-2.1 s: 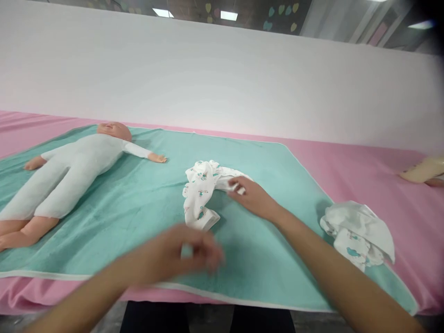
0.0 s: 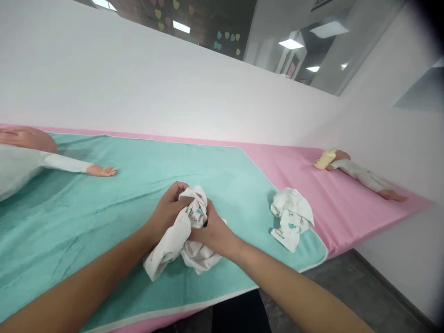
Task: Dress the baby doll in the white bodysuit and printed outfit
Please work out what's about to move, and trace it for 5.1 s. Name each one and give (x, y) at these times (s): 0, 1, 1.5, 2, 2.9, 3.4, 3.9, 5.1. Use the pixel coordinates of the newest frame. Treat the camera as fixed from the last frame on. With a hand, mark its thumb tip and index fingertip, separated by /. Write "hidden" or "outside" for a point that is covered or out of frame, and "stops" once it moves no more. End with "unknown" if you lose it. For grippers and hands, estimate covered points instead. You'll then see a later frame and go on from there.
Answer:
white printed baby pants: (189, 227) (248, 185) stops
white printed baby shirt: (291, 216) (263, 193) (174, 191) (168, 230) (188, 217) (187, 195) (189, 212) (183, 189)
left hand: (194, 195)/(192, 194) (195, 202)/(199, 200) (145, 171)/(154, 171) unknown
right hand: (183, 239)/(193, 198) (276, 176)/(277, 171) (206, 185)/(207, 180) (196, 215)/(191, 211) (216, 188)/(216, 185) (235, 171)/(236, 170) (249, 170)/(244, 170) (221, 176)/(224, 173)

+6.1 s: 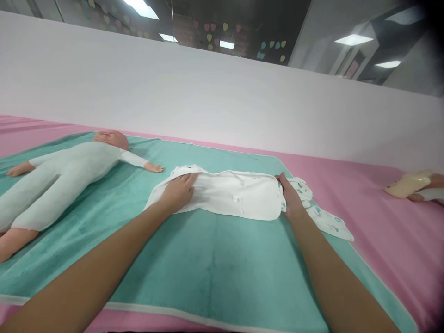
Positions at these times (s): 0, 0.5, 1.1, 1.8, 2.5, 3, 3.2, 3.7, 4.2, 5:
white printed baby shirt: (222, 193) (222, 194) (214, 201) (211, 201) (212, 201) (217, 201) (218, 201) (217, 201) (215, 204) (218, 207)
left hand: (193, 186)/(198, 174) (217, 209)/(218, 210) (174, 173)/(174, 167) (157, 168)/(164, 160) (163, 177)/(166, 173) (189, 197)/(184, 192) (185, 197)/(187, 195) (168, 167)/(162, 180) (190, 182)/(185, 188) (175, 178)/(175, 174)
right hand: (283, 172)/(273, 181) (276, 181)/(278, 176) (237, 191)/(230, 185) (207, 216)/(202, 204) (197, 189)/(195, 183) (189, 187)/(195, 176) (189, 187)/(192, 176) (182, 225)/(179, 204) (245, 228)/(251, 227) (267, 193)/(268, 189)

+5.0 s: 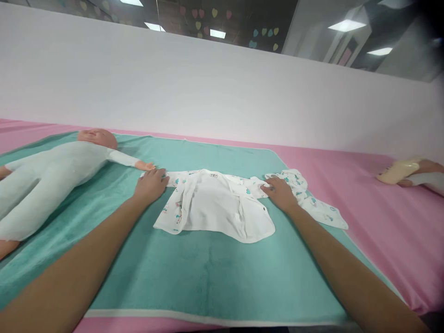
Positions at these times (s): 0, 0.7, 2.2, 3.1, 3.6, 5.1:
left hand: (167, 176)/(168, 172) (153, 169)/(151, 168) (184, 183)/(186, 177) (184, 183)/(186, 179) (184, 183)/(186, 179) (186, 205)/(194, 194)
right hand: (263, 186)/(264, 183) (276, 174)/(276, 175) (205, 193)/(206, 184) (244, 213)/(242, 218) (239, 214)/(234, 213) (225, 246)/(209, 229)

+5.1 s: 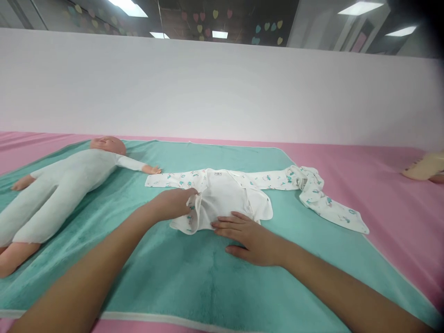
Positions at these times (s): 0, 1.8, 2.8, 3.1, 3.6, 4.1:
white printed baby shirt: (219, 198) (222, 201) (203, 204) (211, 204) stops
baby doll with white cloth body: (74, 173) (69, 168) (235, 183) (246, 177) (250, 179) (254, 180)
left hand: (189, 208)/(198, 197) (48, 172)/(64, 172) (208, 186)/(212, 191) (209, 184)/(204, 181) (190, 170)/(188, 175) (184, 170)/(184, 173)
right hand: (229, 251)/(212, 233) (77, 163)/(97, 160) (251, 181)/(245, 183) (263, 180)/(255, 180) unknown

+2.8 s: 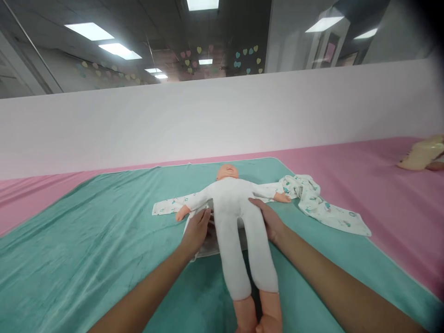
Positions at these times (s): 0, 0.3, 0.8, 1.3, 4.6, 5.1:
white printed baby shirt: (208, 227) (216, 224) (217, 222) (216, 223) (193, 215) (193, 215)
baby doll with white cloth body: (234, 203) (243, 196) (246, 197) (250, 198) (215, 218) (216, 216)
left hand: (210, 211)/(215, 213) (211, 206)/(207, 203) (192, 195)/(191, 199) (187, 196)/(187, 198) unknown
right hand: (249, 200)/(244, 201) (259, 197)/(252, 197) unknown

